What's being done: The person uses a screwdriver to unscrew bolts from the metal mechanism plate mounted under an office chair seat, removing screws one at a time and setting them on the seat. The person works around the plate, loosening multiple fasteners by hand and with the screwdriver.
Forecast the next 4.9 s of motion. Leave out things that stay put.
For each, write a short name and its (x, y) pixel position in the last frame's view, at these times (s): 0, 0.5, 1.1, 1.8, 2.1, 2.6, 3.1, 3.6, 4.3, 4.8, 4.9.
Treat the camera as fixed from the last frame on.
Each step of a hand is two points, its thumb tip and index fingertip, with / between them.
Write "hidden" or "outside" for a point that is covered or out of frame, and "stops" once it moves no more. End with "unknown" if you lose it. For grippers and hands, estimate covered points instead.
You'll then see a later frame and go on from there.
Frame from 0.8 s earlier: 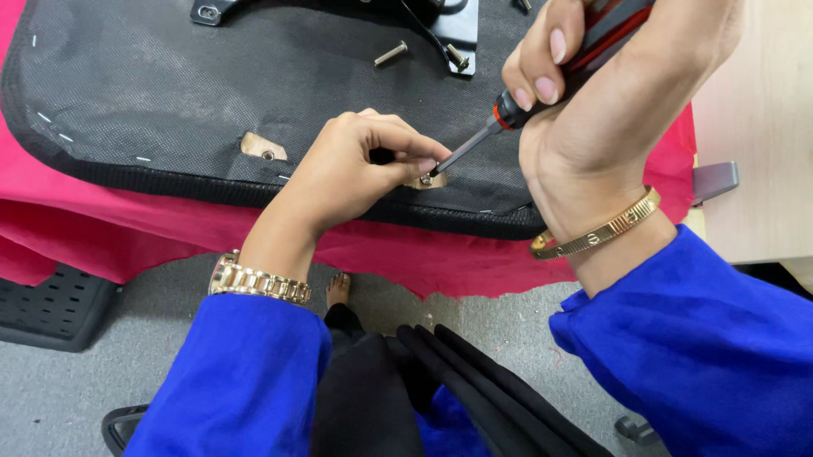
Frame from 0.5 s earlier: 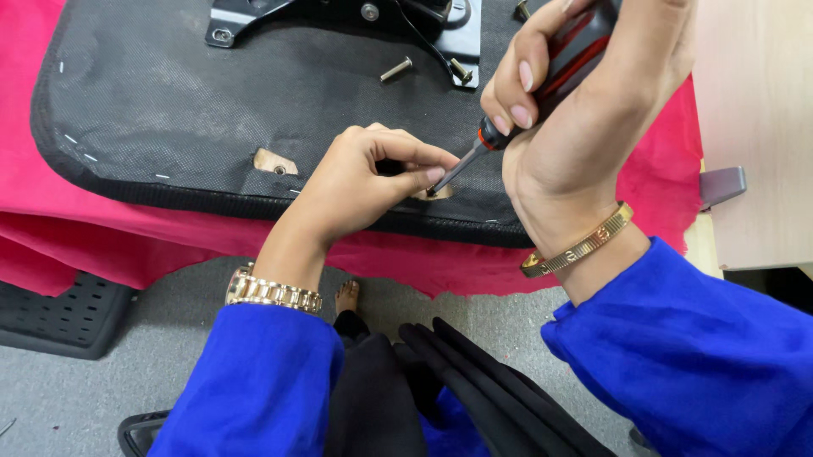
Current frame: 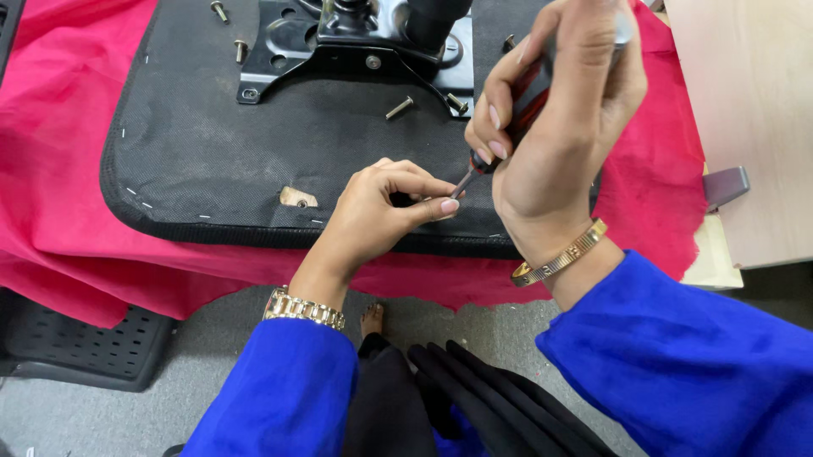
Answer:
black and red screwdriver: (514, 121) (482, 116) (491, 121) (496, 137) (525, 156) (504, 137) (481, 111) (494, 117) (526, 131) (536, 121) (532, 120)
small silver screw: (439, 211) (447, 212) (459, 236) (466, 252) (501, 272) (473, 243) (431, 184) (482, 190) (547, 187) (549, 195) (543, 198)
left hand: (454, 211)/(454, 191) (448, 210)/(448, 192) (480, 184)/(484, 147) (514, 163)/(515, 125) (550, 139)/(552, 59) (549, 128)/outside (517, 120)/(555, 69) (517, 125)/(580, 31) (515, 141)/(552, 57) (532, 133)/(564, 54) (531, 125)/(558, 47)
right hand: (601, 5)/(532, 71) (529, 17)/(502, 46) outside/(482, 62) (496, 72)/(501, 39) (565, 83)/(555, 41) (533, 58)/(535, 39) (505, 40)/(505, 7) (496, 58)/(500, 15) (523, 64)/(531, 27) (545, 52)/(542, 23) (554, 53)/(545, 25)

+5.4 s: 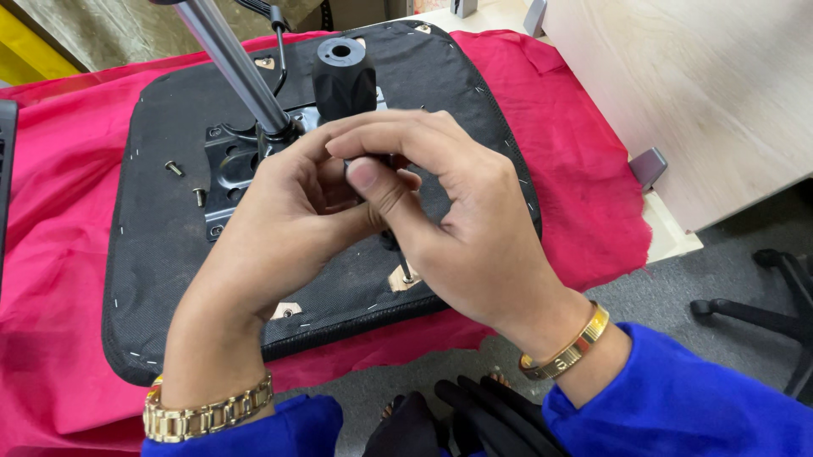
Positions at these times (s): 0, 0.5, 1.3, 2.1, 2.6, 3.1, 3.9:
small silver screw: (408, 279) (420, 294) (425, 292) (420, 286) (441, 308) hidden hidden
left hand: (397, 201)/(397, 136) (401, 211)/(400, 150) (395, 223)/(400, 170) (396, 217)/(392, 171) (394, 221)/(393, 161) (390, 215)/(381, 152) (400, 221)/(393, 172)
right hand: (348, 184)/(346, 148) (364, 171)/(364, 141) (338, 190)/(340, 162) (366, 172)/(354, 151) (359, 170)/(353, 125) (352, 192)/(351, 162) (360, 181)/(343, 159)

